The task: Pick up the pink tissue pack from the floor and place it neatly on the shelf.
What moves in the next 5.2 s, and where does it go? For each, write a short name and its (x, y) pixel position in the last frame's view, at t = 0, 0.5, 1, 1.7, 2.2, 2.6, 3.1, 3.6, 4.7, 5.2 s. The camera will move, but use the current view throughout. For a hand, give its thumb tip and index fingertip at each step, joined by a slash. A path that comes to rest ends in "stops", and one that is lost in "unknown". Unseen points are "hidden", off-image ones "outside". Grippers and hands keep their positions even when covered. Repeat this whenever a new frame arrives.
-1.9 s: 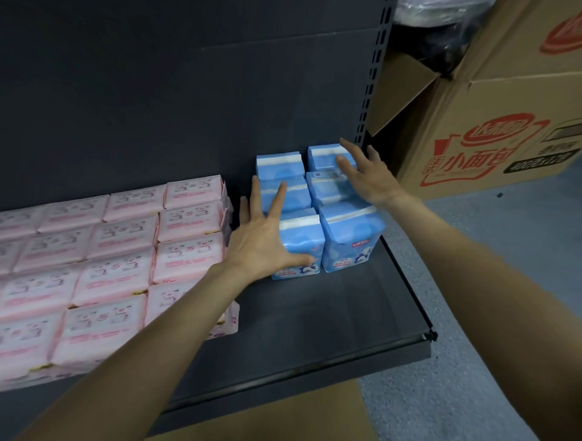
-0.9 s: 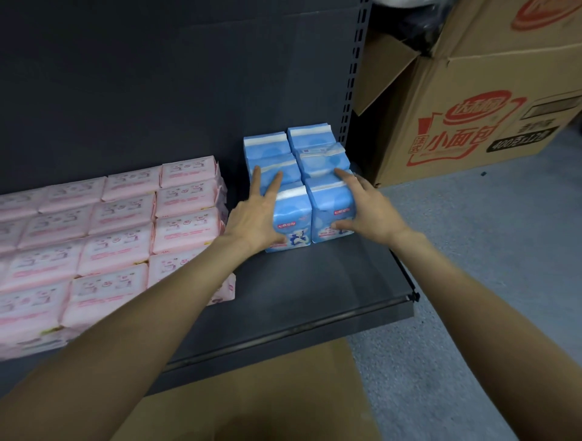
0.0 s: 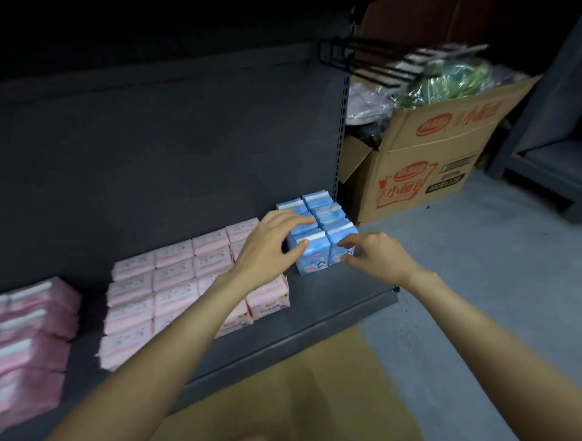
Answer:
left hand: (308, 239)/(311, 221) (223, 10)/outside outside outside outside outside outside outside outside outside
right hand: (342, 254)/(338, 243) (343, 64)/(331, 27) outside outside outside outside outside outside outside outside

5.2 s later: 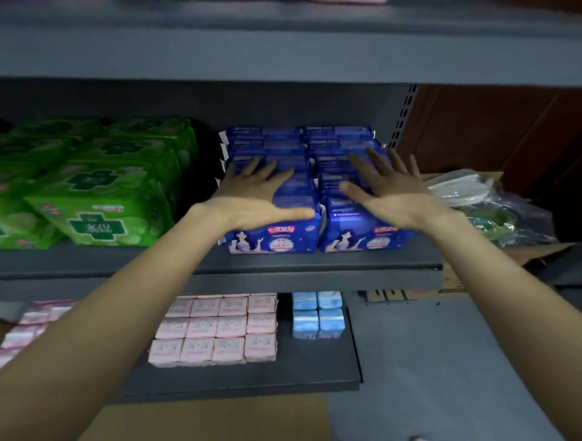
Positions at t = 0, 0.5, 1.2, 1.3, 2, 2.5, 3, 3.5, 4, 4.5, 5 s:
dark blue sanitary pad pack: (366, 225) (365, 226) (390, 228) stops
green sanitary pad pack: (98, 206) (98, 206) (98, 206) (98, 206) (128, 208) (112, 207) (86, 208) (84, 206) (91, 207) (102, 207) (95, 207)
green sanitary pad pack: (127, 151) (127, 151) (127, 151) (127, 151) (94, 148) (69, 149) (53, 149) (52, 150) (95, 147) (125, 146) (155, 152)
green sanitary pad pack: (155, 128) (155, 128) (155, 128) (155, 128) (155, 128) (155, 128) (155, 128) (170, 127) (163, 121) (177, 127) (177, 127)
left hand: (310, 214)/(293, 166) (274, 237)/(279, 174) (182, 254)/(184, 228) (95, 267)/(101, 245) (27, 229)/(13, 159) (18, 237)/(3, 173) (39, 240)/(33, 174) (77, 234)/(72, 162) (80, 235)/(75, 163) (61, 239)/(58, 175) (52, 237)/(44, 177)
right hand: (341, 188)/(349, 152) (332, 242)/(336, 174) (258, 250)/(264, 219) (191, 264)/(201, 229) (97, 170)/(120, 146) (71, 166)/(91, 146) (56, 166)/(78, 146) (125, 143)/(145, 126) (92, 140)/(112, 131) (90, 141)/(115, 130) (64, 176)/(104, 151)

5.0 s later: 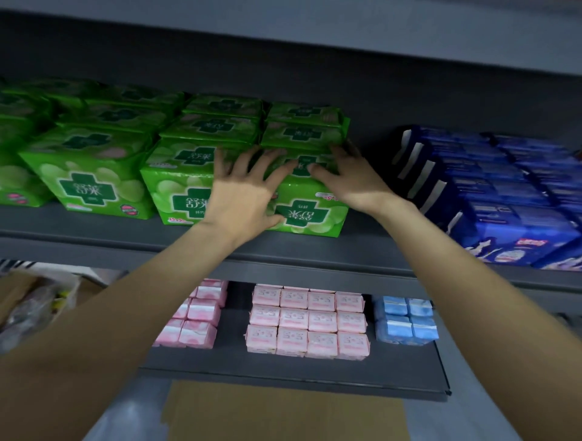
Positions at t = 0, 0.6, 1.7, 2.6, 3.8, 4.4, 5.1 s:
green sanitary pad pack: (16, 173) (16, 173) (27, 170) (54, 175) (44, 173) (46, 167) (50, 167)
left hand: (272, 220)/(284, 161) (251, 210)/(263, 166) outside (8, 182)/(26, 109) outside/(31, 98) (24, 183)/(35, 122) (54, 194)/(60, 146)
right hand: (308, 162)/(325, 139) (310, 163)/(326, 145) (37, 151)/(84, 140) (66, 194)/(82, 147) outside/(42, 126) (104, 210)/(100, 150) (190, 206)/(179, 160)

